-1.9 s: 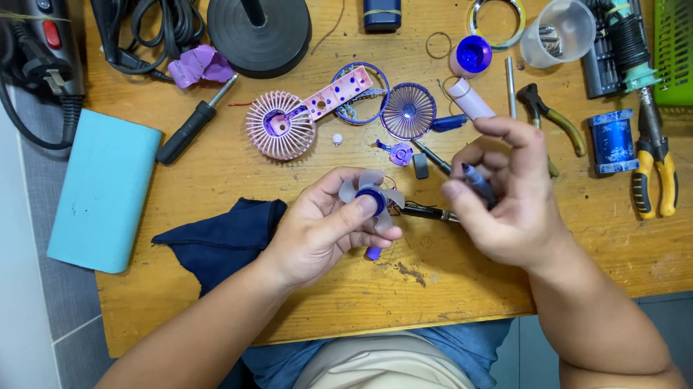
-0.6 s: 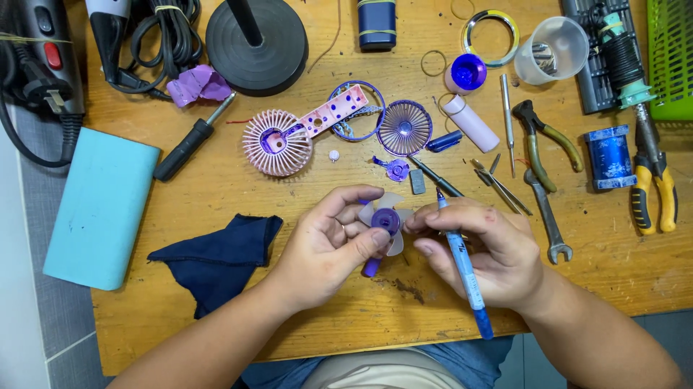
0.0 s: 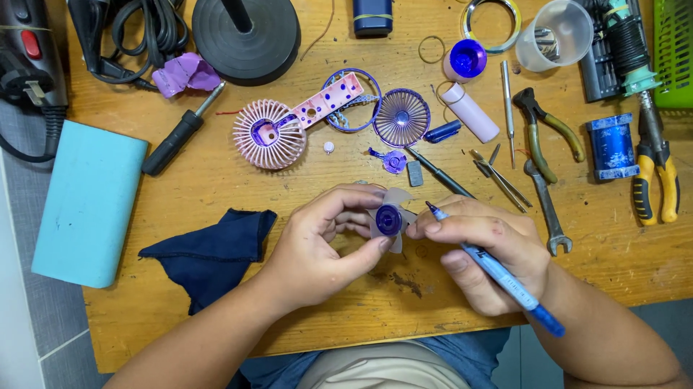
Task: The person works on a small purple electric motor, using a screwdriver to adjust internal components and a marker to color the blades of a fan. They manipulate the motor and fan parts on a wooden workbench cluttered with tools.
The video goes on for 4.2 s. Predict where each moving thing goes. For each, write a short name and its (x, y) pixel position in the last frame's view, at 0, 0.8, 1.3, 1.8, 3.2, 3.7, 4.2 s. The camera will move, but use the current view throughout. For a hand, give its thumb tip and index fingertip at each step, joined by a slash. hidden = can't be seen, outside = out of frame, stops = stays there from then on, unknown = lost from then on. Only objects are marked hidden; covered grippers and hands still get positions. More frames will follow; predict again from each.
translucent fan propeller with purple hub: (389, 220) (379, 213) (373, 208) stops
blue marker pen: (494, 268) (503, 265) (482, 265) (490, 254) stops
left hand: (386, 243)/(383, 203) (378, 232)/(369, 186) (379, 231)/(366, 191) (375, 225)/(359, 190) stops
right hand: (452, 258)/(431, 231) (437, 252)/(440, 231) (436, 251)/(431, 231) (426, 247)/(434, 226) (420, 240)/(431, 228) stops

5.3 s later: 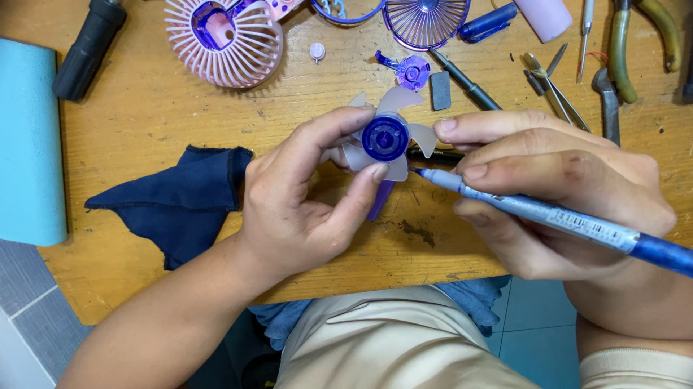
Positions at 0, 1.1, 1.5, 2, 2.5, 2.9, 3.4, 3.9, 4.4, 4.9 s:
translucent fan propeller with purple hub: (387, 137) (384, 135) (393, 153) (398, 163) (393, 158) stops
blue marker pen: (559, 220) (553, 231) (573, 202) (611, 208) (605, 232) (640, 216) (621, 245) (610, 244) stops
left hand: (378, 166)/(362, 113) (378, 166)/(359, 111) (390, 184)/(390, 100) (395, 196)/(388, 119) (391, 195)/(403, 128) (393, 210)/(399, 123) (394, 205)/(399, 119) stops
right hand: (461, 196)/(476, 180) (453, 211)/(469, 188) (495, 212)/(494, 180) (504, 217)/(501, 183) (504, 234)/(500, 190) (527, 216)/(528, 173) (500, 227)/(512, 188) (489, 221)/(506, 191) stops

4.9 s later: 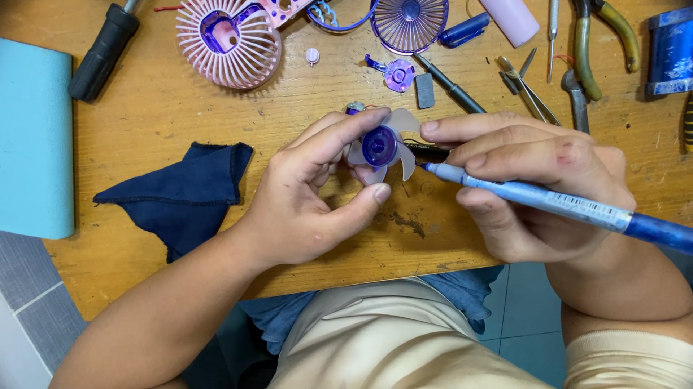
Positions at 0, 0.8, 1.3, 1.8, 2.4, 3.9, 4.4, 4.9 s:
translucent fan propeller with purple hub: (381, 146) (382, 149) (382, 147) (383, 146) (383, 146) (391, 168) (388, 162) (387, 161)
blue marker pen: (565, 204) (562, 210) (561, 211) (553, 212) (555, 210) (590, 197) (554, 211) (555, 203)
left hand: (384, 188)/(385, 113) (385, 191)/(385, 117) (385, 191)/(383, 114) (385, 189)/(382, 113) (386, 190)/(383, 113) (375, 174)/(391, 152) (374, 171)/(391, 144) (374, 168)/(389, 142)
right hand: (462, 192)/(476, 168) (464, 200)/(478, 179) (464, 203)/(474, 180) (458, 203)/(469, 179) (459, 202)/(470, 176) (521, 197)/(533, 158) (461, 190)/(479, 169) (463, 186)/(473, 163)

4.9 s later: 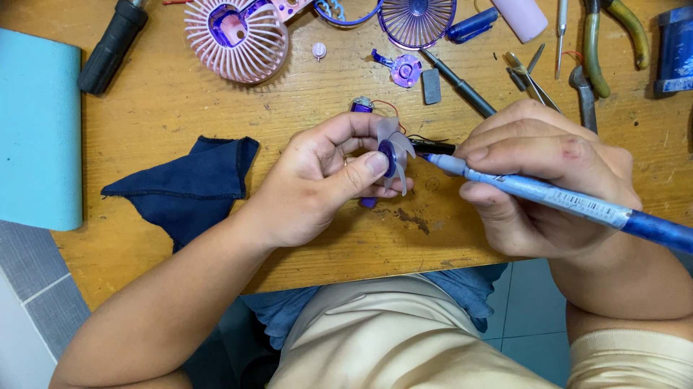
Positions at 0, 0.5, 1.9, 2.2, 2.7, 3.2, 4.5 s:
translucent fan propeller with purple hub: (392, 157) (392, 158) (393, 156) (389, 154) (393, 163) (393, 172) (397, 176)
blue marker pen: (561, 199) (558, 200) (553, 201) (568, 202) (553, 195) (549, 211) (543, 212)
left hand: (380, 164)/(395, 137) (380, 165)/(394, 137) (379, 163)/(392, 137) (374, 158)/(391, 101) (375, 167)/(403, 140) (375, 175)/(408, 132) (378, 177)/(410, 137)
right hand: (469, 182)/(479, 158) (463, 185)/(478, 160) (457, 186)/(474, 166) (479, 184)/(495, 162) (475, 187)/(475, 157) (470, 199)/(471, 173) (461, 197)/(465, 172)

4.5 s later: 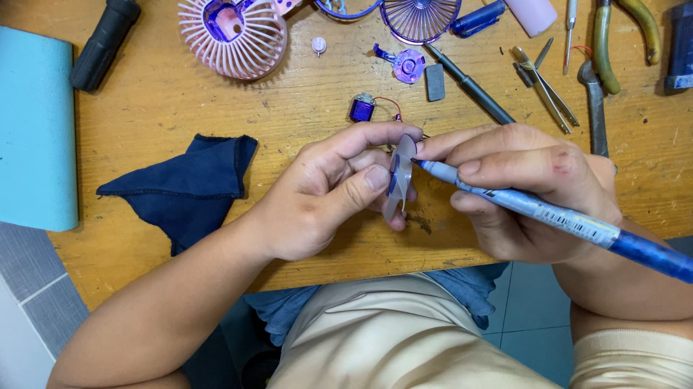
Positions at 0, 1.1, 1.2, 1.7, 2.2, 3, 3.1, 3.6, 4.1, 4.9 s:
blue marker pen: (552, 216) (546, 227) (541, 227) (541, 226) (529, 228) (529, 230) (524, 228) (529, 230) (537, 229) (536, 229)
right hand: (466, 199)/(471, 173) (456, 191)/(477, 177) (450, 193)/(471, 178) (453, 194)/(475, 174) (448, 202)/(465, 173) (448, 196)/(471, 173) (446, 193)/(468, 174) (454, 197)/(474, 174) (462, 193)/(479, 170) (456, 198)/(470, 173)

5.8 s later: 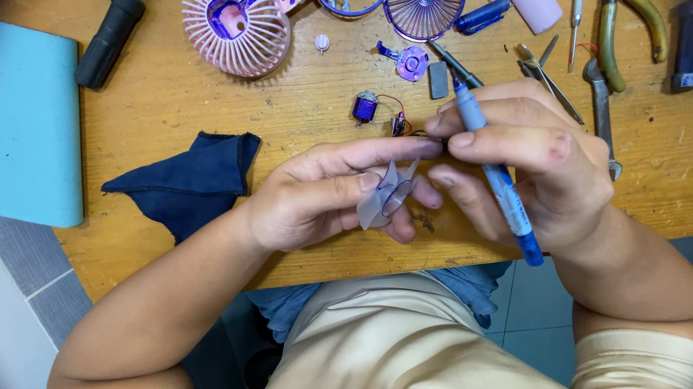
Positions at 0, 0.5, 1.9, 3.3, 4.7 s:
translucent fan propeller with purple hub: (388, 194) (388, 201) (394, 170) (387, 138) (384, 141)
blue marker pen: (496, 171) (488, 199) (496, 176) (551, 195) (534, 193)
left hand: (372, 183)/(428, 147) (373, 191)/(431, 160) (390, 181)/(384, 82) (379, 146)/(388, 80) (383, 147)/(388, 86)
right hand: (437, 169)/(466, 140) (434, 199)/(448, 177) (427, 183)/(451, 142) (460, 184)/(472, 162) (441, 181)/(454, 164)

